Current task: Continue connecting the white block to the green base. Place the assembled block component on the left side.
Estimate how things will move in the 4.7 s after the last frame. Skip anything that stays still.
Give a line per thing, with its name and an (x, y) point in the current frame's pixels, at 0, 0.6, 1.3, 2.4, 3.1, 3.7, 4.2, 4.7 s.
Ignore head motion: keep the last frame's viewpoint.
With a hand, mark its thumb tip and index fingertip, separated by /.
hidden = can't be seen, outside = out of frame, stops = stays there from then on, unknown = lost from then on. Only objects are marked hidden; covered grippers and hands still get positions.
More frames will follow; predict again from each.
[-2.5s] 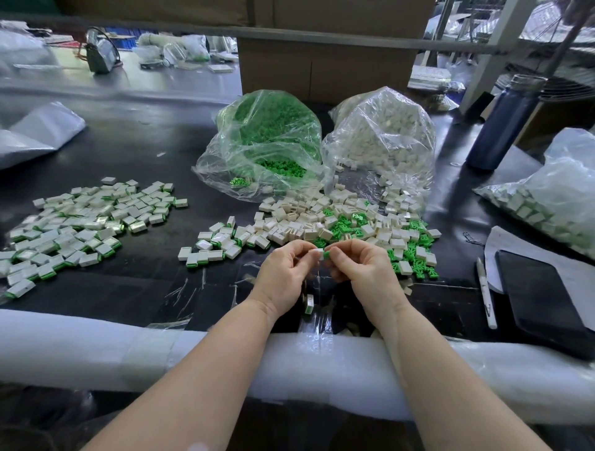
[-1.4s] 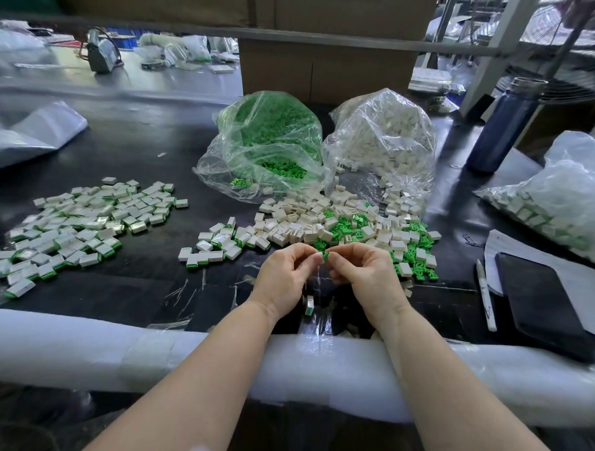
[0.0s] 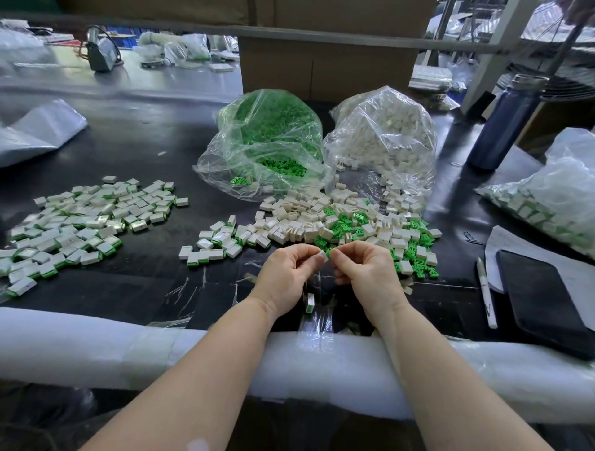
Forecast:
white block: (323, 256) (323, 255) (320, 259) (319, 263) (320, 263) (322, 259) (306, 246) (281, 246)
green base: (328, 253) (327, 252) (322, 257) hidden hidden (324, 254) (310, 245) (286, 247)
left hand: (324, 255)/(329, 256) (324, 255)/(329, 254) (324, 258)/(330, 256) (325, 270)/(336, 268) (330, 273)/(339, 269) (327, 257)/(327, 256) (307, 246)/(310, 236) (275, 245)/(262, 229)
right hand: (328, 253)/(327, 257) (326, 253)/(326, 260) (320, 248)/(309, 262) (320, 256)/(315, 266) (321, 256)/(315, 269) (327, 250)/(326, 249) (339, 245)/(339, 249) (356, 251)/(353, 246)

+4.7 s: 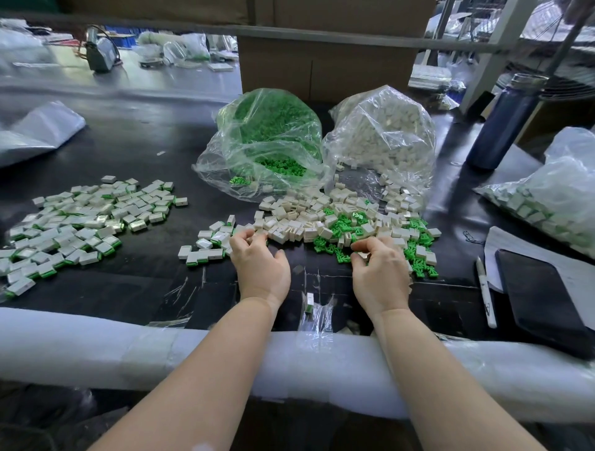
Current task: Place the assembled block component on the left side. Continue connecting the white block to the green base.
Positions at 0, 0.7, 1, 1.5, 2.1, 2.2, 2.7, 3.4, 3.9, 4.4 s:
white block: (281, 246) (248, 246) stops
green base: (285, 247) (252, 251) stops
left hand: (275, 245)/(262, 228) (299, 251)/(292, 231) (306, 253)/(302, 237) (320, 257)/(322, 243) (318, 253)/(319, 245) (319, 253)/(321, 246) (329, 257)/(328, 255) (323, 259)/(327, 256) stops
right hand: (356, 251)/(353, 246) (363, 259)/(345, 220) (357, 250)/(348, 245) (334, 256)/(328, 243) (334, 257)/(331, 251) (335, 253)/(327, 245) (332, 252)/(329, 246) (329, 257)/(327, 256) (329, 255)/(328, 251) (326, 260)/(326, 258)

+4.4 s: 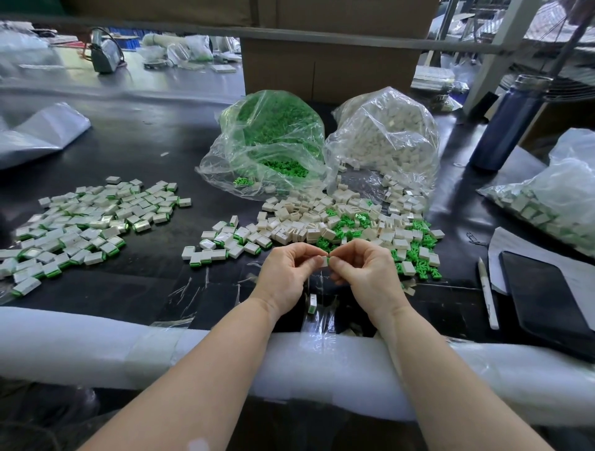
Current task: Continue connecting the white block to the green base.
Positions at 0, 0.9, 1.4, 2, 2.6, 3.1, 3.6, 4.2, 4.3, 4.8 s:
left hand: (322, 257)/(330, 256) (329, 261)/(334, 253) (322, 253)/(327, 254) (326, 260)/(327, 268) (323, 252)/(327, 260) (326, 261)/(327, 270) (327, 258)/(330, 246) (324, 262)/(329, 266) stops
right hand: (329, 261)/(329, 259) (328, 260)/(332, 257) (330, 250)/(329, 258) (328, 256)/(328, 267) (329, 251)/(326, 262) (327, 260)/(327, 270) (332, 255)/(331, 255) (327, 259)/(328, 267) (326, 261)/(327, 269) (326, 265)/(327, 272)

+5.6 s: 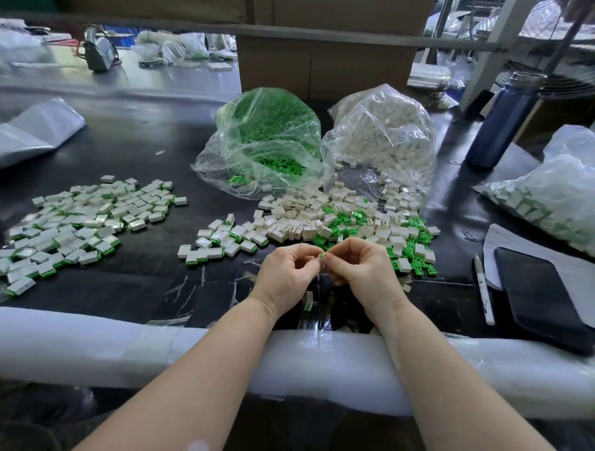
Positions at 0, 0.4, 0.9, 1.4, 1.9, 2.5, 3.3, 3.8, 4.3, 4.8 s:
left hand: (321, 257)/(330, 255) (324, 257)/(330, 253) (321, 268)/(337, 263) (328, 270)/(339, 267) (327, 272)/(340, 266) (325, 268)/(336, 265) (326, 270)/(339, 266) (328, 270)/(341, 264) (327, 257)/(332, 254) (323, 258)/(328, 251)
right hand: (320, 258)/(324, 260) (323, 242)/(313, 253) (317, 255)/(311, 260) (319, 257)/(314, 263) (320, 259)/(315, 265) (319, 254)/(312, 260) (319, 256)/(315, 264) (321, 258)/(316, 265) (326, 240)/(315, 254) (326, 252)/(326, 254)

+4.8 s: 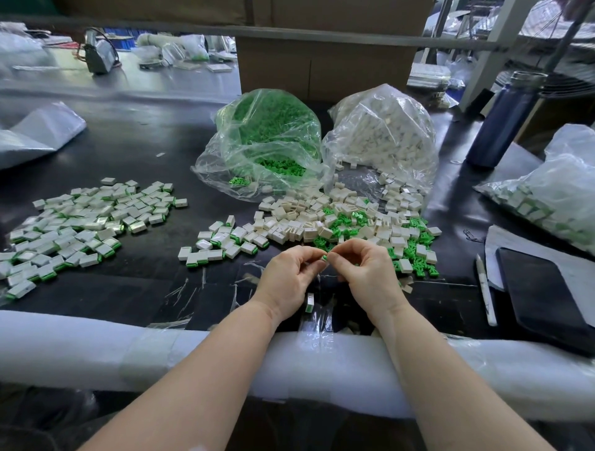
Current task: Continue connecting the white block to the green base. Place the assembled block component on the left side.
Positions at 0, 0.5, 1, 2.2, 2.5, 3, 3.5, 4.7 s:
white block: (322, 261) (322, 262) (299, 246) hidden hidden hidden hidden hidden
green base: (324, 258) (324, 259) (303, 245) hidden hidden hidden hidden hidden
left hand: (323, 259)/(329, 252) (325, 261)/(328, 253) (298, 245)/(306, 233) (311, 255)/(299, 236) (314, 257)/(306, 241) (325, 258)/(324, 242) (319, 256)/(320, 247) (323, 256)/(326, 252)
right hand: (327, 253)/(327, 256) (324, 254)/(325, 256) (339, 245)/(338, 248) (356, 249)/(351, 233) (354, 247)/(347, 236) (325, 259)/(320, 251) (330, 252)/(328, 244) (328, 257)/(328, 251)

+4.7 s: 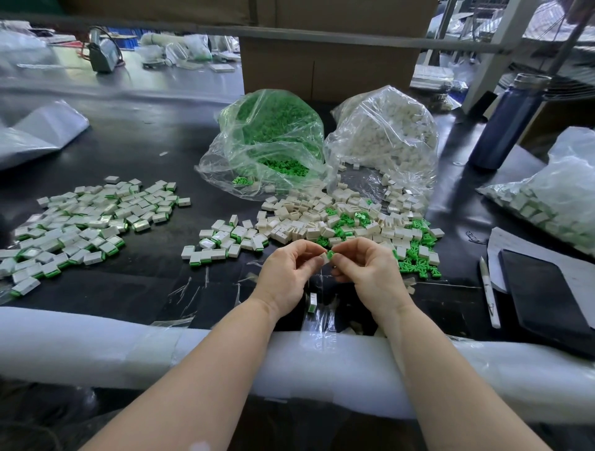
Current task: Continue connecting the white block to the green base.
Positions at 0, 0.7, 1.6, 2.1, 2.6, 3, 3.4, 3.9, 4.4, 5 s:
left hand: (325, 257)/(329, 252) (326, 258)/(329, 252) (328, 259)/(332, 255) (325, 262)/(333, 259) (330, 263)/(334, 254) (321, 250)/(326, 256) (324, 256)/(327, 265) (326, 257)/(330, 257) (327, 259)/(330, 255) (327, 270)/(339, 263)
right hand: (331, 257)/(331, 252) (335, 253)/(324, 244) (333, 253)/(335, 250) (330, 260)/(329, 255) (331, 257)/(331, 255) (329, 255)/(327, 258) (325, 259)/(326, 268) (325, 258)/(325, 257) (325, 248)/(313, 253) (321, 260)/(316, 267)

